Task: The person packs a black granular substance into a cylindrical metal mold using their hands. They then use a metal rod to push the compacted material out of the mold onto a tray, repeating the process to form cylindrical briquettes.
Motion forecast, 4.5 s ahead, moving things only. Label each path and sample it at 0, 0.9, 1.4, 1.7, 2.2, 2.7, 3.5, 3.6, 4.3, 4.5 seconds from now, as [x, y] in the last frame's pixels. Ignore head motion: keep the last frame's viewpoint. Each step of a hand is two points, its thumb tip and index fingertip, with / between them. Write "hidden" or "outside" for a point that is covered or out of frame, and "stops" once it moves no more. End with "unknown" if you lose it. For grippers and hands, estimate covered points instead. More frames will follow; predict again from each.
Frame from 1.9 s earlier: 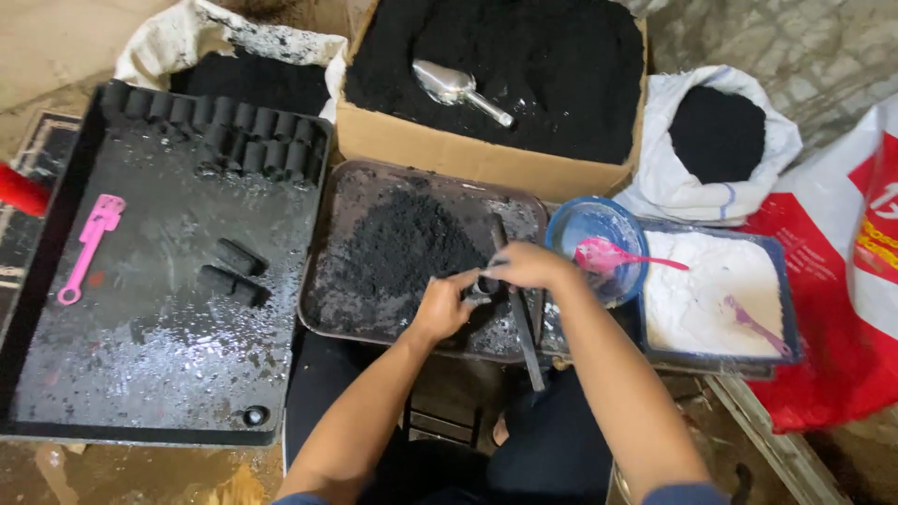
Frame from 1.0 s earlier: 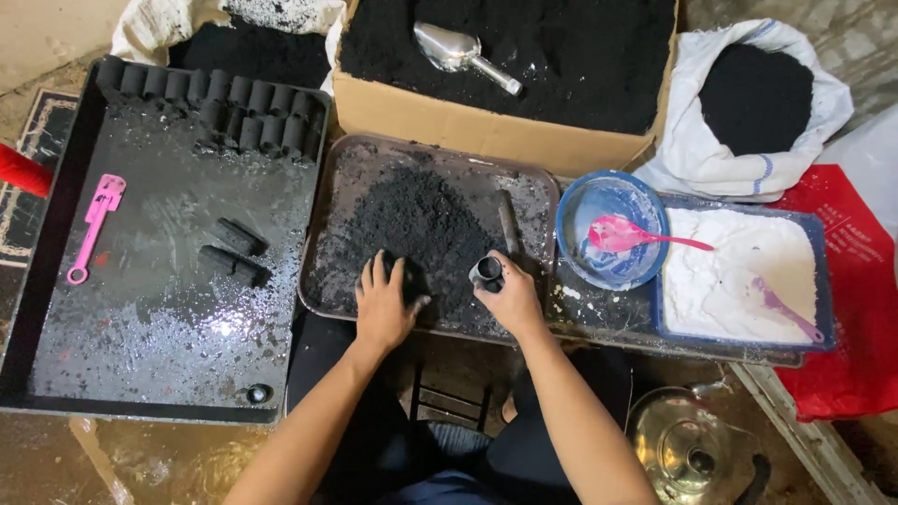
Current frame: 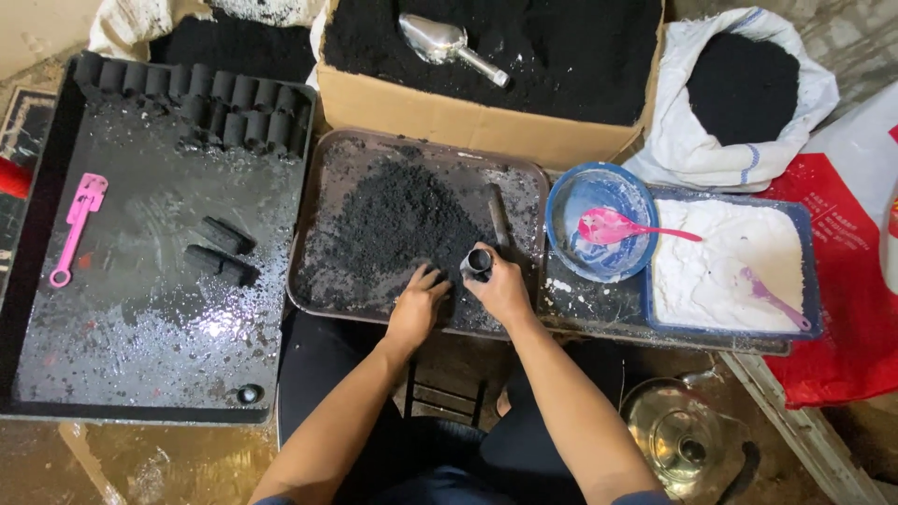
left hand: [445, 293]/[447, 285] [431, 328]/[439, 303] [387, 278]/[336, 243] [398, 281]/[358, 244] [389, 283]/[373, 257] [417, 273]/[406, 253] [410, 284]/[414, 264] [410, 296]/[415, 267] [409, 263]/[415, 258] [436, 254]/[438, 242]

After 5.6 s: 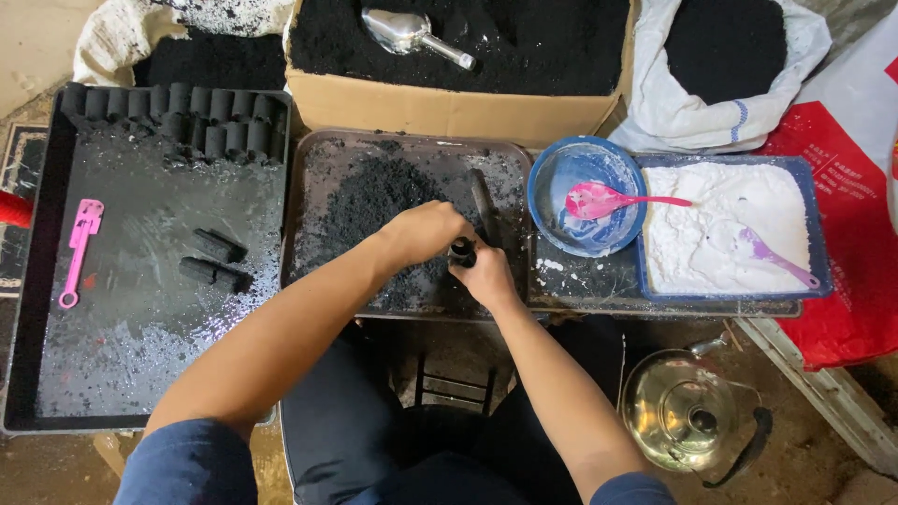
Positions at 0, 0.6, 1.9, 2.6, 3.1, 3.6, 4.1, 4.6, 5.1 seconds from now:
left hand: [452, 234]/[454, 243] [458, 237]/[466, 241] [456, 231]/[482, 224] [420, 256]/[437, 225] [430, 266]/[441, 241] [402, 273]/[412, 264] [404, 239]/[410, 234] [416, 235]/[422, 226] [408, 231]/[422, 225]
right hand: [453, 258]/[475, 271] [452, 256]/[472, 270] [454, 258]/[469, 266] [451, 265]/[459, 235] stops

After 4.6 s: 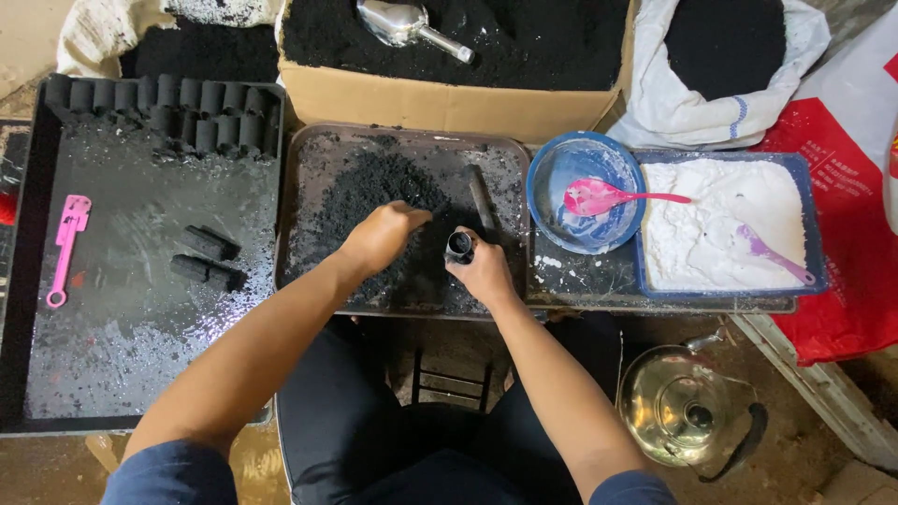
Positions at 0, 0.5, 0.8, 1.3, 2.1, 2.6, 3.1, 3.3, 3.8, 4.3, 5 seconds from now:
left hand: [414, 233]/[420, 224] [406, 229]/[420, 223] [428, 231]/[447, 226] [436, 231]/[452, 229] [448, 231]/[443, 244] [453, 243]/[469, 236] [406, 265]/[376, 225] [418, 274]/[367, 247] [419, 264]/[423, 252] [405, 237]/[406, 230] [443, 234]/[459, 233]
right hand: [448, 263]/[455, 236] [449, 263]/[455, 235] [450, 264]/[456, 236] [446, 262]/[455, 237] [449, 255]/[469, 267] [449, 254]/[471, 268] [449, 264]/[456, 235] stops

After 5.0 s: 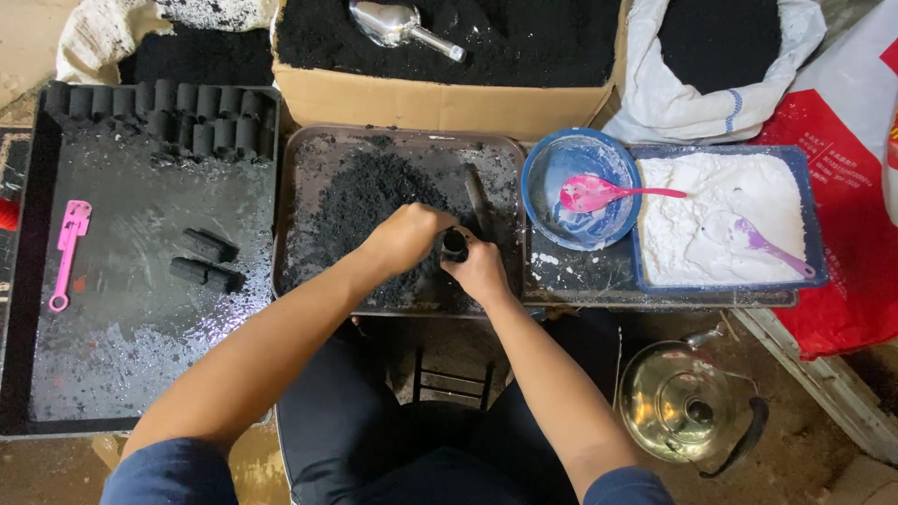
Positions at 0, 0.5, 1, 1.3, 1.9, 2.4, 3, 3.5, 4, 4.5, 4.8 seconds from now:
left hand: [437, 233]/[452, 231] [446, 236]/[446, 248] [455, 234]/[452, 244] [453, 234]/[450, 242] [423, 236]/[438, 219] [409, 294]/[397, 250] [418, 272]/[426, 269] [408, 256]/[413, 245] [403, 239]/[423, 229] [442, 232]/[454, 232] [444, 234]/[454, 238]
right hand: [444, 256]/[451, 239] [450, 249]/[470, 268] [447, 250]/[468, 269] [450, 253]/[469, 270] [442, 260]/[451, 238] [442, 262]/[449, 233] [442, 262]/[451, 234] [442, 260]/[450, 233] [445, 262]/[450, 233] [446, 257]/[449, 237] [448, 252]/[466, 267]

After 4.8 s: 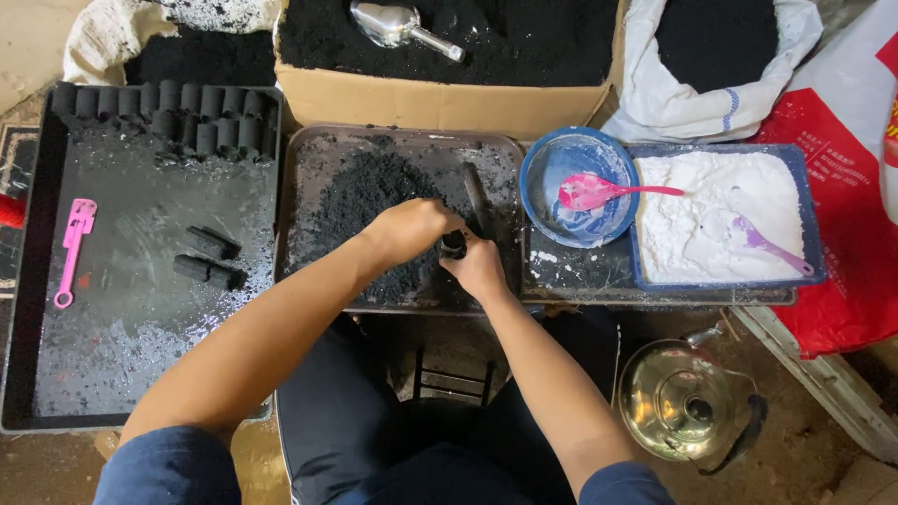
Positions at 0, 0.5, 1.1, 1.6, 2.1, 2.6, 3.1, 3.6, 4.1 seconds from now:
left hand: [442, 229]/[453, 233] [444, 223]/[445, 235] [445, 222]/[442, 236] [436, 230]/[444, 219] [428, 281]/[434, 252] [410, 260]/[417, 249] [401, 242]/[412, 234] [428, 230]/[440, 226] [450, 224]/[451, 233]
right hand: [447, 248]/[465, 262] [447, 246]/[466, 264] [443, 247]/[464, 263] [440, 255]/[451, 234] [443, 259]/[450, 231] [442, 258]/[449, 231] [443, 258]/[450, 230] [442, 257]/[450, 230] [442, 248]/[464, 263]

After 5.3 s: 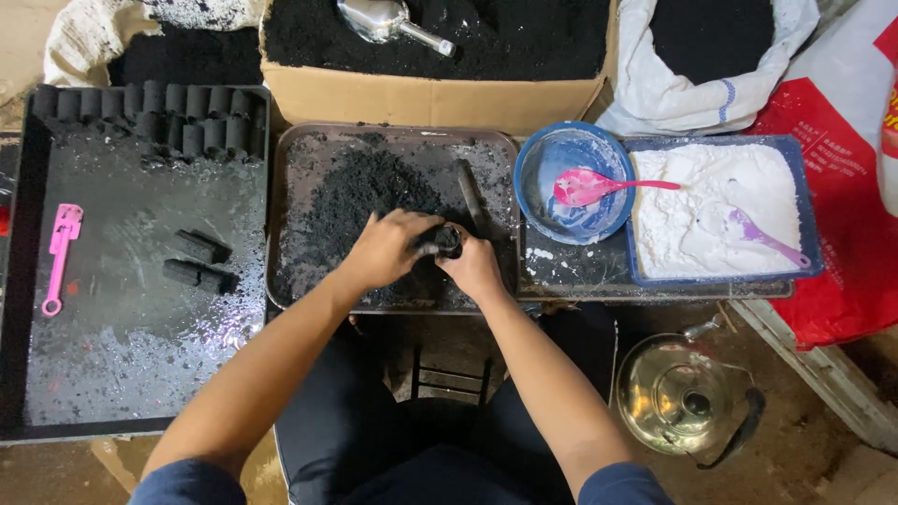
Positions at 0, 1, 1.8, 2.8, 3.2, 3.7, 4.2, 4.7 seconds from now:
long metal rod: [477, 219] [477, 219] [477, 219] [477, 219] [477, 219] [477, 219] [470, 256] [463, 258]
right hand: [432, 253]/[444, 231] [463, 241]/[461, 225] [438, 238]/[456, 219] [443, 241]/[457, 227] [441, 222]/[461, 210] [501, 296]/[493, 299] [497, 300]/[494, 302] [487, 302]/[482, 299]

